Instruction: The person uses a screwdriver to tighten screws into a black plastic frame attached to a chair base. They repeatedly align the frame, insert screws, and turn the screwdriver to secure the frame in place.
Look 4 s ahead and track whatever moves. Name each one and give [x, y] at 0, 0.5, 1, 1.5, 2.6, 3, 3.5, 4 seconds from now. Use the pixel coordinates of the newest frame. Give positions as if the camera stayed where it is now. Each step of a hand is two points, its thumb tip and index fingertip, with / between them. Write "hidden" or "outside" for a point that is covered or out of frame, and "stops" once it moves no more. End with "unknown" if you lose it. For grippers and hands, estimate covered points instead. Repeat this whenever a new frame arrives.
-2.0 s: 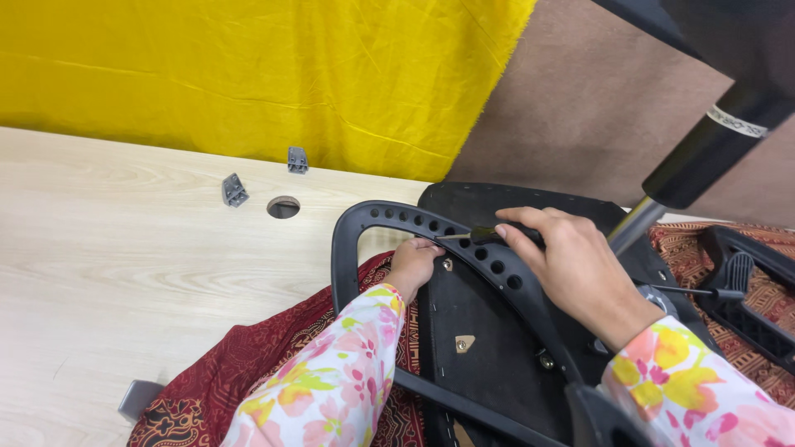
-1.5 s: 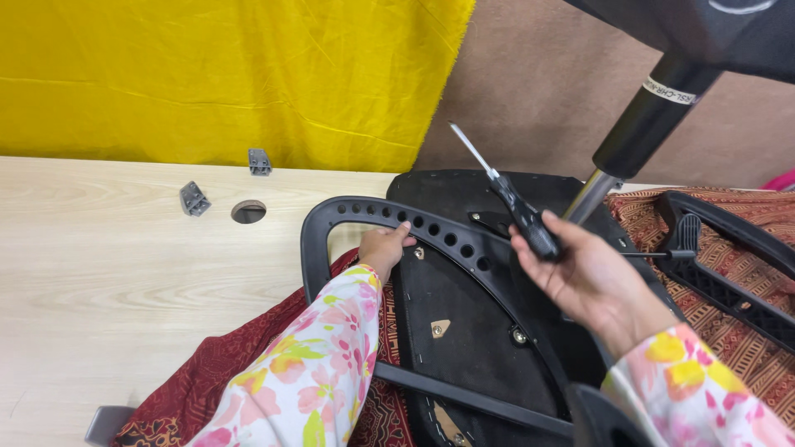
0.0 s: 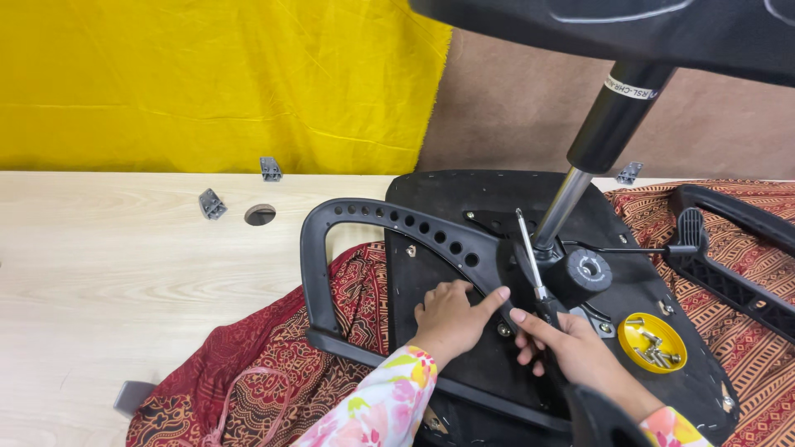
black-handled screwdriver: [542, 296] [672, 312] [655, 319] [628, 323] [573, 300] [477, 283] [385, 257] [345, 266]
black plastic armrest frame: [457, 251] [439, 243] stops
small metal screw: hidden hidden hidden hidden [543, 305] [439, 303] [354, 286] hidden
left hand: [506, 295]/[467, 289] [541, 352]/[480, 303] [528, 361]/[474, 300] [517, 358]/[470, 301] [546, 308]/[539, 293] [437, 305]/[430, 303] [352, 289]/[353, 279] [276, 303]/[231, 296]
right hand: [519, 318]/[525, 341] [652, 326]/[660, 332] [640, 343]/[656, 347] [636, 348]/[646, 336] [554, 296]/[540, 307] [451, 296]/[441, 302] [363, 281]/[362, 287] [326, 286]/[331, 294]

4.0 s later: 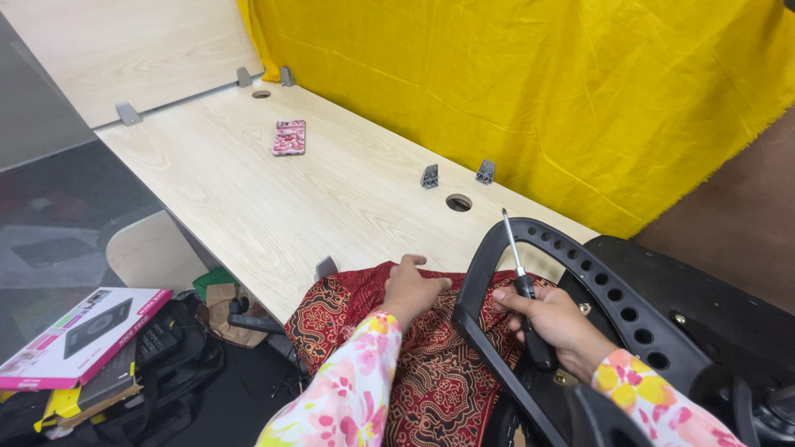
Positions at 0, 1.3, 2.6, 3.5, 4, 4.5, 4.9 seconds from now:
black-handled screwdriver: [524, 287] [494, 297] [516, 277] [508, 277] [502, 270] stops
left hand: [446, 282]/[418, 257] [468, 296]/[464, 315] stops
right hand: [499, 293]/[498, 302] [479, 316]/[480, 317] [513, 267]/[528, 250] [504, 263]/[508, 233] [496, 256]/[492, 235] [491, 248]/[486, 233] [501, 252]/[491, 237]

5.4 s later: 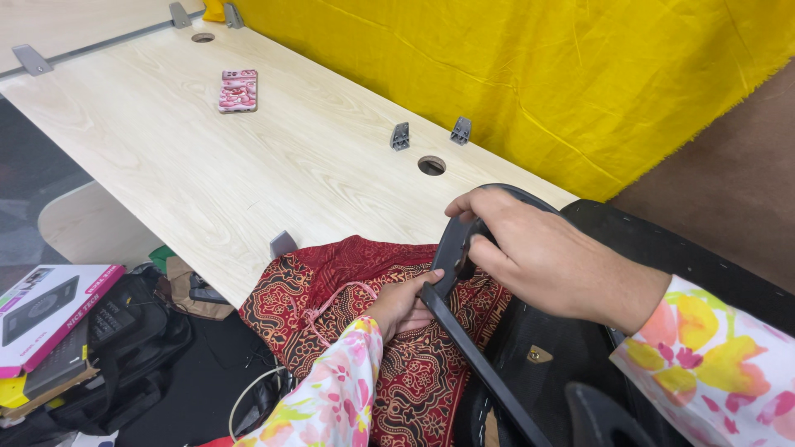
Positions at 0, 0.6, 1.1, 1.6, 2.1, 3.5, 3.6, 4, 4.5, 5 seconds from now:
black-handled screwdriver: [468, 258] [469, 263] [459, 268] [468, 279] [462, 262] [459, 255] [460, 256] [468, 256] [463, 260] [462, 261]
black plastic armrest frame: [612, 286] [604, 276] [603, 285] [601, 288] [616, 308] [606, 309] stops
right hand: [463, 238]/[456, 215] [459, 249]/[462, 235] [454, 252]/[450, 244] [466, 252]/[451, 241] [449, 249]/[457, 243] [446, 240]/[450, 231] [445, 239]/[456, 238] [468, 229]/[461, 231] [466, 227]/[450, 226] [460, 238]/[447, 216]

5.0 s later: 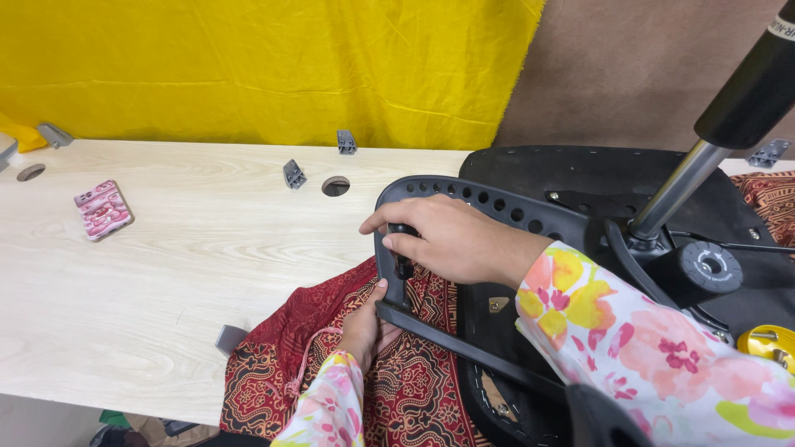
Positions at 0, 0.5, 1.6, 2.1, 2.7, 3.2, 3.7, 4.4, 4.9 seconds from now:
left hand: [383, 281]/[396, 305] [382, 281]/[395, 304] [383, 282]/[396, 306] [372, 283]/[397, 298] [378, 277]/[392, 282] [382, 278]/[397, 285] [359, 281]/[387, 287] [372, 283]/[383, 288] [373, 284]/[385, 287]
right hand: [390, 241]/[370, 227] [386, 245]/[368, 222] [380, 244]/[367, 229] [396, 236]/[382, 225] [391, 235]/[399, 224] [396, 247]/[372, 220] [383, 251]/[398, 232] [393, 237]/[385, 220] [392, 233]/[396, 229]

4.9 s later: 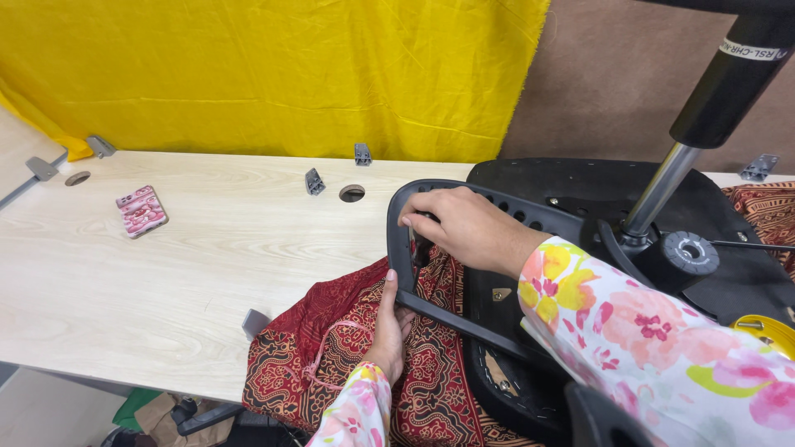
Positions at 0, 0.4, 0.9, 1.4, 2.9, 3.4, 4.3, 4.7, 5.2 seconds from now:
black-handled screwdriver: [421, 248] [421, 250] [428, 252] [428, 254] [413, 229] [411, 229] [404, 227] [401, 222] [406, 218]
black plastic armrest frame: [535, 227] [535, 227] [545, 230] [538, 225] hidden hidden [555, 240] stops
left hand: [389, 276]/[398, 285] [392, 278]/[407, 289] [396, 280]/[414, 293] [399, 277]/[417, 293] unknown
right hand: [410, 220]/[412, 220] [415, 229]/[407, 214] [424, 239]/[412, 220] [423, 235]/[413, 220] [401, 228]/[398, 214] [402, 229]/[394, 213] [397, 234]/[383, 213] [395, 225]/[387, 207] [400, 222]/[394, 208]

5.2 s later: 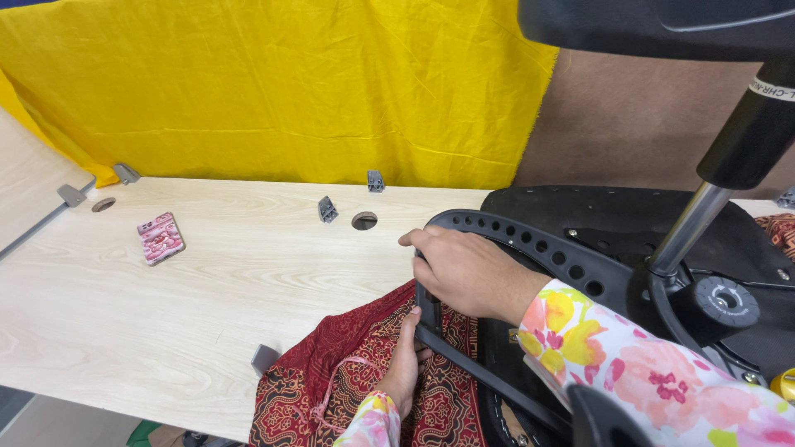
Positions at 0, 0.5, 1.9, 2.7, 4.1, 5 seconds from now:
black-handled screwdriver: [421, 257] [425, 267] [435, 283] [427, 274] stops
right hand: [415, 261]/[409, 246] [417, 272]/[412, 255] [417, 253]/[422, 255] [413, 257]/[402, 238] [422, 258]/[427, 254] [424, 248]/[421, 244]

